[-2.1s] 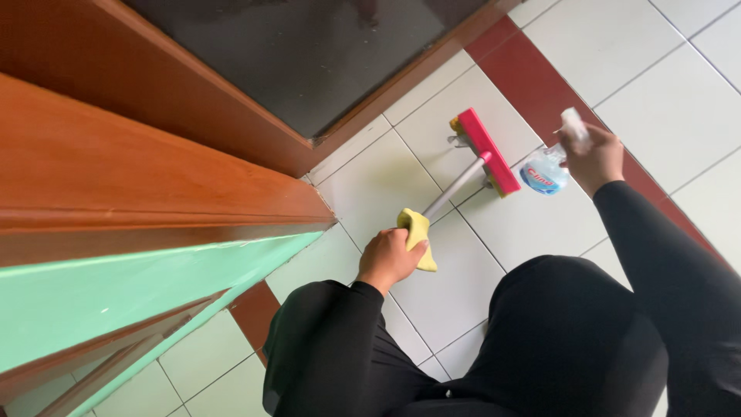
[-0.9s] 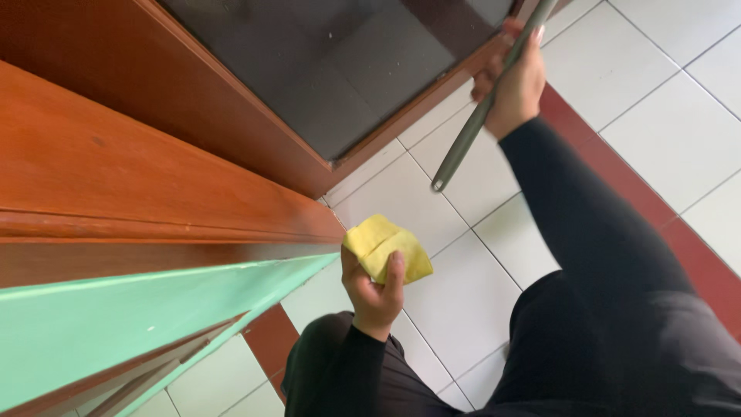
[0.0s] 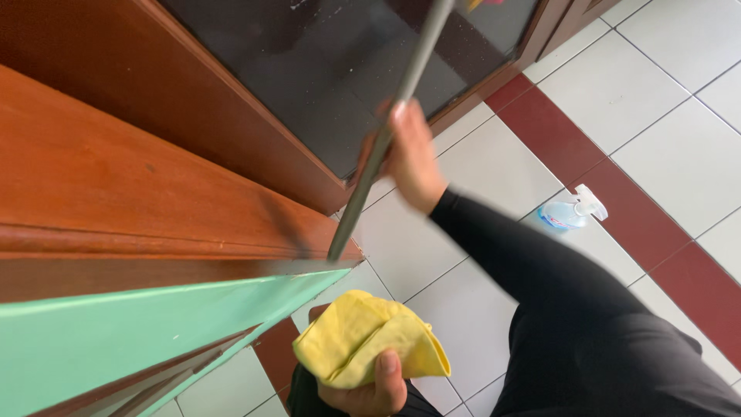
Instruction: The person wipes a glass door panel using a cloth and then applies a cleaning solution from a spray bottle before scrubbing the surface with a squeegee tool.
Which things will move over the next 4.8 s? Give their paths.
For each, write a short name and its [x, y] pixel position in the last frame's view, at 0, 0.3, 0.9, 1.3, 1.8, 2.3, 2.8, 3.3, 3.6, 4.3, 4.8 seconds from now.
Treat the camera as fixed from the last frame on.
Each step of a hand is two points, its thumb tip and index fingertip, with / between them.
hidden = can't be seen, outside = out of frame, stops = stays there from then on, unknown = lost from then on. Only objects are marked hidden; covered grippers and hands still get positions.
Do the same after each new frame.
pink squeegee with gray handle: [421, 52] [457, 17] [371, 70] [376, 105] [390, 180] [384, 174] [414, 163] [406, 99] [392, 85] [391, 107] [387, 151]
yellow cloth: [370, 338] [372, 320] [374, 289] [357, 273] [357, 270] [359, 268] [363, 271] [363, 268] [358, 264] [356, 268] [352, 271]
left hand: [410, 354]/[380, 311] [389, 333]/[349, 297] [390, 293]/[371, 273] [367, 274]/[359, 260] [364, 270]/[357, 257] [367, 270]/[360, 257] [370, 271]/[362, 258] [369, 268]/[361, 256] [366, 263]/[356, 251] [362, 268]/[353, 255] [359, 270]/[352, 259]
right hand: [403, 108]/[383, 117] [450, 41]/[421, 52] [388, 146]/[386, 137] [390, 167]/[387, 154] [417, 222]/[420, 219] [412, 220]/[416, 214] [438, 204]/[443, 201] [422, 153]/[419, 146] [401, 118]/[396, 105] [411, 165]/[409, 159] [406, 191]/[405, 183]

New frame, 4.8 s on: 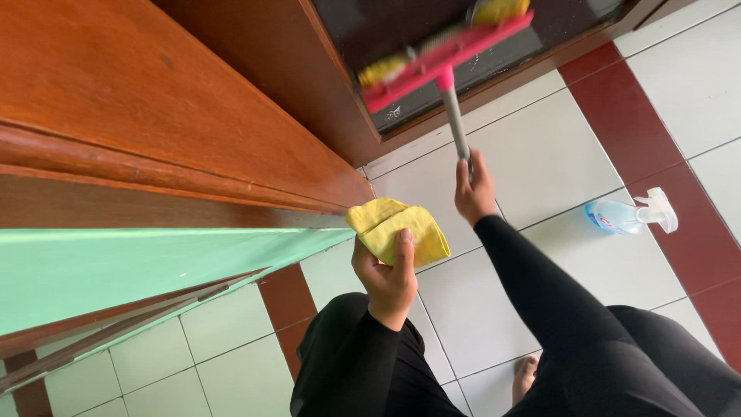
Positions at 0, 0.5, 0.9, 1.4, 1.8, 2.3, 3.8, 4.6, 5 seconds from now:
pink squeegee with gray handle: [452, 107] [455, 13] [444, 133] [472, 107] outside [466, 94] outside outside [546, 34]
yellow cloth: [397, 231] [395, 227] [394, 230] [389, 230] [405, 244] [424, 209] [448, 167] [463, 121] [470, 131]
left hand: [405, 232]/[398, 218] [403, 229]/[395, 215] [402, 232]/[394, 215] [395, 233]/[387, 215] [414, 252]/[402, 223] [436, 224]/[426, 202] [462, 170]/[444, 149] [477, 124]/[457, 110] [483, 134]/[464, 119]
right hand: [462, 156]/[462, 147] [454, 70]/[452, 55] [454, 183]/[457, 180] [481, 169]/[475, 167] [494, 36]/[478, 30] [478, 144]/[469, 146] outside outside [544, 91]/[529, 101]

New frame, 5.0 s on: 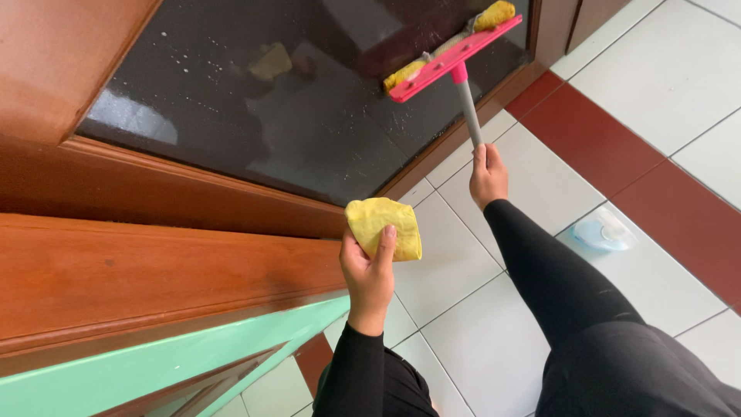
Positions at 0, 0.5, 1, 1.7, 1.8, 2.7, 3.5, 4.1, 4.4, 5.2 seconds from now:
pink squeegee with gray handle: [465, 98] [507, 8] [489, 89] [402, 152] [391, 166] [460, 132] [497, 106] [509, 98] [508, 79] outside
yellow cloth: [383, 227] [380, 227] [384, 235] [370, 266] [369, 270] [387, 261] [379, 277] [376, 278] [377, 275] [360, 282]
left hand: [388, 231]/[381, 215] [386, 231]/[379, 217] [388, 238]/[380, 221] [376, 272]/[366, 247] [377, 279]/[367, 254] [392, 267]/[383, 246] [383, 283]/[370, 258] [381, 284]/[374, 268] [380, 281]/[373, 265] [362, 290]/[356, 268]
right hand: [479, 143]/[474, 152] [495, 1]/[491, 20] [483, 136]/[466, 148] [392, 188]/[372, 203] [388, 201]/[368, 215] [448, 160]/[426, 173] [484, 134]/[460, 149] [499, 122]/[478, 140] [498, 113]/[478, 131] [483, 13]/[450, 47]

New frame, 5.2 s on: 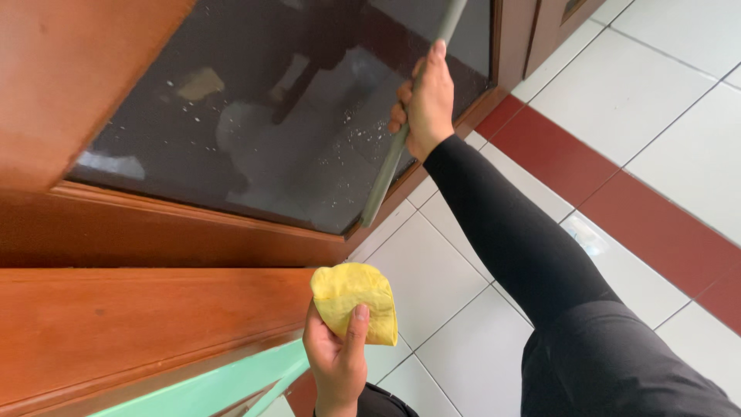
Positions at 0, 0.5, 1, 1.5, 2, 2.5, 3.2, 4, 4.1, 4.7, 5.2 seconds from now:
pink squeegee with gray handle: [449, 23] [387, 18] [427, 47] [318, 191] [461, 72] [420, 142] [415, 173] [377, 226] [391, 200] [314, 143] [360, 121]
yellow cloth: [354, 301] [288, 350] [265, 383] [270, 366] [278, 371] [286, 377] [311, 360] [317, 372] [308, 383] [304, 373] [327, 328]
left hand: [358, 310]/[348, 288] [294, 360]/[275, 330] [270, 391]/[253, 356] [274, 376]/[267, 347] [282, 378]/[272, 348] [289, 385]/[278, 356] [313, 366]/[303, 342] [318, 378]/[313, 352] [309, 385]/[304, 358] [305, 376]/[300, 346] [328, 329]/[317, 307]
right hand: [446, 39]/[418, 71] [372, 60]/[345, 96] [409, 82]/[383, 110] [312, 236]/[303, 261] [445, 107]/[424, 130] [407, 172]/[392, 189] [408, 198]/[392, 215] [377, 263]/[368, 285] [391, 248]/[385, 267] [335, 200]/[343, 204] [360, 185]/[357, 196]

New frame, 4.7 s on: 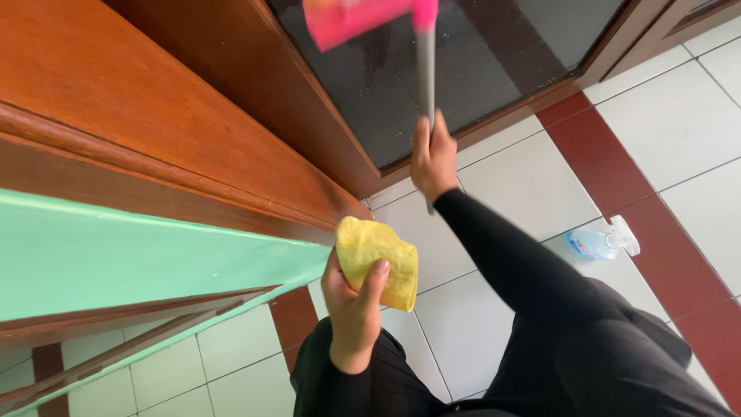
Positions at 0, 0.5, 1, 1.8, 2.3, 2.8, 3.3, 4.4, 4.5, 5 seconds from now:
pink squeegee with gray handle: [425, 60] [472, 57] [505, 69] [506, 93] [529, 74] [564, 67] [577, 33] [491, 87] [451, 99] [434, 132]
yellow cloth: [377, 261] [395, 235] [388, 213] [389, 206] [397, 215] [400, 216] [381, 234] [389, 240] [386, 236] [379, 242]
left hand: [382, 261]/[375, 237] [399, 233]/[387, 215] [395, 216]/[377, 190] [396, 211]/[377, 184] [403, 216]/[387, 195] [407, 221]/[391, 195] [388, 239]/[373, 217] [394, 243]/[379, 225] [392, 242]/[377, 225] [384, 247]/[367, 228]
right hand: [424, 124]/[424, 134] [444, 122]/[434, 133] [464, 133]/[449, 146] [482, 128]/[465, 144] [501, 108]/[482, 124] [540, 86]/[511, 105] [553, 47]/[519, 69] [458, 133]/[437, 149] [436, 147]/[420, 161] [412, 175]/[397, 190]

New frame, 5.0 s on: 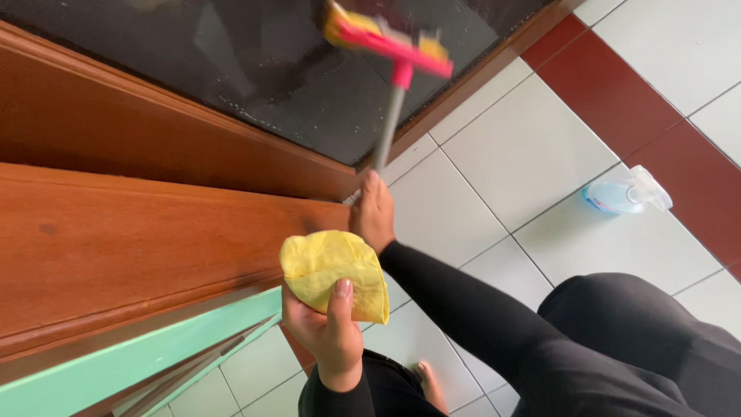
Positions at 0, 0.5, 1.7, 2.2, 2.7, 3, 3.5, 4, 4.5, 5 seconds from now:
pink squeegee with gray handle: [393, 114] [381, 163] [449, 28] [458, 18] [457, 44] [421, 97] [368, 34] outside [378, 18] outside
yellow cloth: [335, 275] [319, 289] [348, 259] [378, 244] [381, 234] [385, 227] [378, 224] [386, 230] [382, 226] [376, 232]
left hand: [340, 281]/[320, 257] [325, 298]/[301, 267] [355, 258]/[337, 240] [386, 245]/[369, 227] [389, 237]/[374, 220] [395, 228]/[382, 218] [388, 226]/[374, 209] [391, 230]/[379, 214] [389, 228]/[375, 212] [382, 234]/[368, 217]
right hand: [375, 170]/[364, 188] [369, 204]/[360, 227] [502, 42]/[534, 20] [506, 28]/[534, 7] [495, 27]/outside [440, 79]/[452, 58] [487, 13]/outside [498, 2]/outside [468, 4]/outside outside/[501, 5]

